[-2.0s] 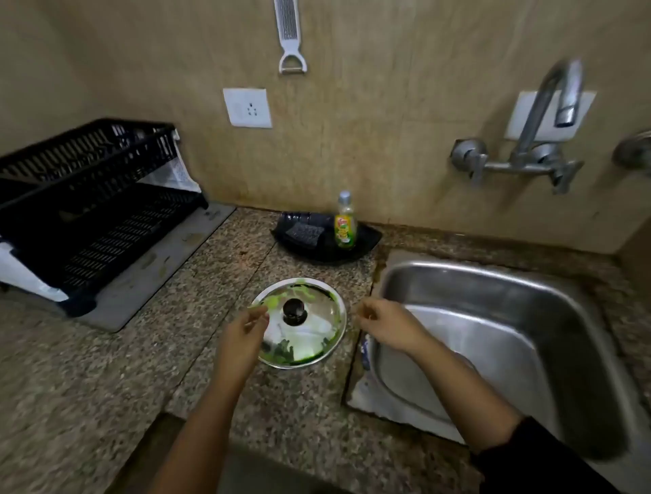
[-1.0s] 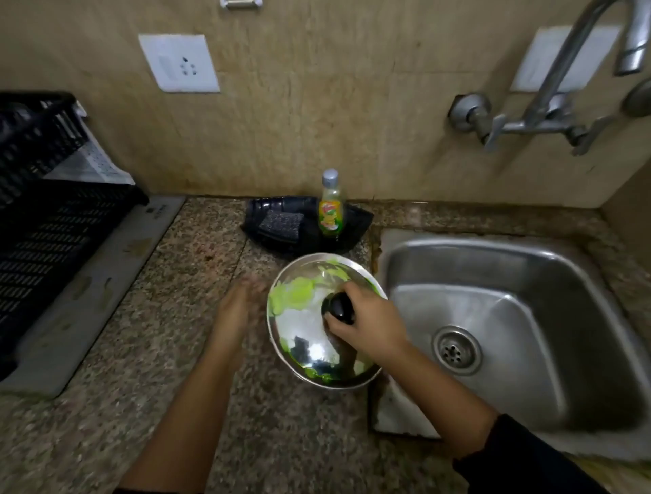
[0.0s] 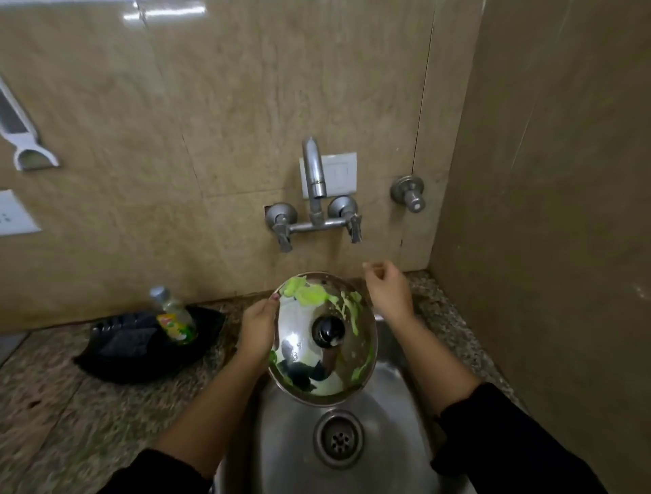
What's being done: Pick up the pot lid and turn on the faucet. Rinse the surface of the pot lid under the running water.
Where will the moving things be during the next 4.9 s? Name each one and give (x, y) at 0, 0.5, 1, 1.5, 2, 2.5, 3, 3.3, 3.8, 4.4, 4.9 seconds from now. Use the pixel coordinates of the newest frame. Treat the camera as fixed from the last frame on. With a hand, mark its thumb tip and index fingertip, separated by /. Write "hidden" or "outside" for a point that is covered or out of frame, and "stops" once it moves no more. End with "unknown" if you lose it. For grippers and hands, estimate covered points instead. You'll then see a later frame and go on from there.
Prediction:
steel pot lid with black knob: (323, 337) (317, 329) (328, 327) (333, 325) (333, 325) (325, 322) (320, 326) (322, 332) (322, 313) (308, 314) (313, 294)
left hand: (276, 296)/(289, 310) (272, 287)/(283, 299) (285, 279)/(293, 295) (293, 278)/(304, 287) (291, 281)/(302, 290) (277, 286)/(290, 295) (283, 273)/(291, 290) (293, 270)/(304, 283) (279, 271)/(291, 284) (267, 290)/(278, 300) (270, 274)/(281, 284)
right hand: (363, 263)/(365, 269) (348, 206)/(352, 224) (353, 215)/(350, 226) (299, 309)/(304, 270) (307, 309)/(314, 273) (344, 276)/(345, 258) (300, 263)/(307, 268) (294, 265)/(300, 271) (315, 257)/(320, 251) (342, 302)/(349, 279) (308, 289)/(312, 260)

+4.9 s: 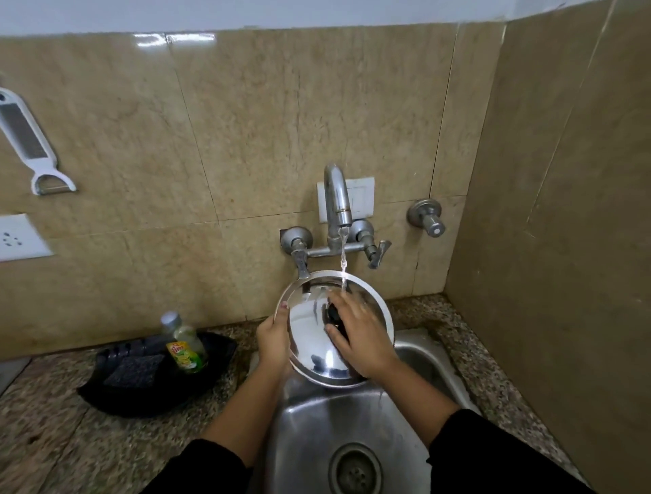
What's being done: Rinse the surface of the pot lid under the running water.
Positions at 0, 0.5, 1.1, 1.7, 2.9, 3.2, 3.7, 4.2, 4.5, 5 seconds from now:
steel pot lid with black knob: (335, 327) (323, 338) (331, 328) (358, 333) (341, 356) (339, 366) (329, 359) (328, 382) (334, 389) (351, 363)
left hand: (286, 303)/(298, 315) (273, 319)/(286, 333) (281, 310)/(294, 324) (307, 303)/(321, 317) (304, 314)/(312, 332) (301, 311)/(306, 335) (281, 319)/(293, 331) (278, 373)/(286, 388) (268, 349)/(291, 364) (305, 331)/(317, 346)
right hand: (327, 321)/(331, 290) (320, 391)/(321, 345) (363, 323)/(359, 307) (382, 320)/(379, 302) (351, 293)/(348, 289) (335, 300)/(337, 300) (359, 327)/(357, 305) (358, 384)/(349, 369) (360, 340)/(356, 336) (315, 369)/(310, 333)

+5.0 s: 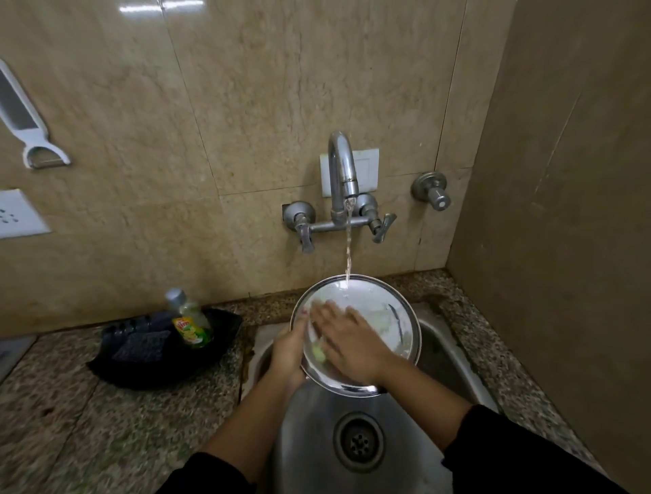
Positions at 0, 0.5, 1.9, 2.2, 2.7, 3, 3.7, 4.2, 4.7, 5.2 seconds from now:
steel pot lid with black knob: (356, 334) (363, 331) (356, 353) (344, 340) (344, 335) (356, 346) (351, 338) (349, 330) (381, 315) (355, 324)
left hand: (311, 303)/(322, 319) (317, 308)/(326, 315) (324, 331)/(330, 322) (313, 319)/(314, 313) (311, 313)/(314, 308) (331, 309)/(334, 303) (318, 305)/(321, 301) (311, 306)/(315, 304) (363, 266)/(360, 275) (327, 283)/(328, 287)
right hand: (321, 341)/(315, 306) (328, 342)/(322, 305) (306, 307)/(301, 304) (362, 275)/(364, 287) (363, 266)/(368, 290) (317, 284)/(330, 289) (345, 269)/(343, 269) (358, 264)/(354, 268) (382, 246)/(379, 251) (362, 258)/(357, 260)

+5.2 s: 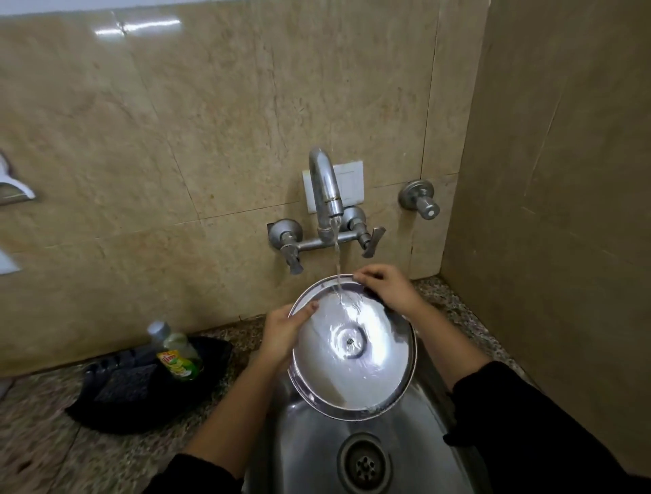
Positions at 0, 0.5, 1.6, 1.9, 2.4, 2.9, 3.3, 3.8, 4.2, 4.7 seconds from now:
steel pot lid with black knob: (351, 346) (347, 374) (351, 407) (346, 409) (353, 410) (369, 407) (350, 393) (354, 406) (345, 419) (356, 418)
left hand: (318, 305)/(319, 309) (319, 337)/(320, 335) (328, 371)/(330, 368) (316, 380)/(321, 381) (326, 384)/(328, 381) (345, 369)/(350, 363) (305, 369)/(318, 378) (304, 382)/(320, 390) (295, 395)/(309, 402) (298, 398)/(317, 412)
right hand: (353, 276)/(348, 278) (354, 301)/(353, 305) (323, 348)/(319, 351) (342, 348)/(339, 353) (337, 347)/(336, 349) (380, 348)/(376, 347) (335, 442)/(324, 406) (324, 455)/(314, 414) (353, 442)/(348, 395) (357, 379)/(359, 386)

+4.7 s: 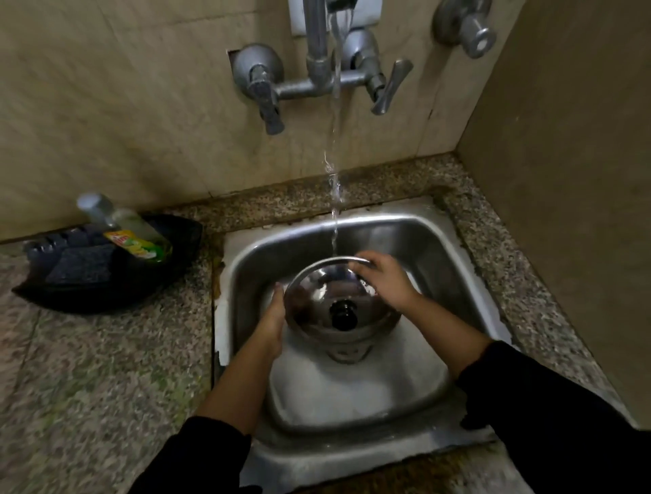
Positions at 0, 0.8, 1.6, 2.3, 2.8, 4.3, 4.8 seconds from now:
steel pot lid with black knob: (343, 303) (343, 293) (335, 272) (340, 284) (342, 284) (326, 248) (335, 250)
left hand: (281, 283)/(302, 294) (301, 255)/(304, 275) (306, 238)/(309, 247) (311, 240)/(318, 244) (300, 237)/(313, 249) (283, 224)/(298, 248) (291, 211)/(301, 232)
right hand: (347, 266)/(350, 273) (322, 238)/(326, 233) (339, 208)/(349, 222) (306, 233)/(321, 230) (305, 232)/(312, 224) (329, 231)/(340, 231) (320, 194)/(331, 172)

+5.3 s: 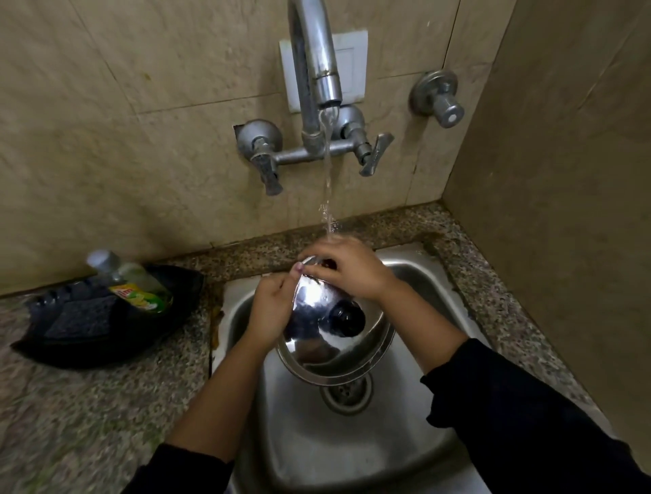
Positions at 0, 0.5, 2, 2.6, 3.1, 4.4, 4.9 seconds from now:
steel pot lid with black knob: (337, 320) (324, 317) (304, 280) (371, 280) (312, 297) (350, 333) (341, 308)
left hand: (301, 258)/(305, 291) (295, 265)/(294, 287) (243, 277)/(255, 275) (322, 256)/(333, 258) (254, 278)/(269, 281) (318, 326)/(329, 302) (312, 289)/(317, 269)
right hand: (301, 270)/(301, 258) (305, 259)/(318, 260) (360, 259)/(346, 264) (425, 245)/(412, 250) (355, 251)/(348, 253) (314, 276)/(311, 273) (305, 249)/(308, 247)

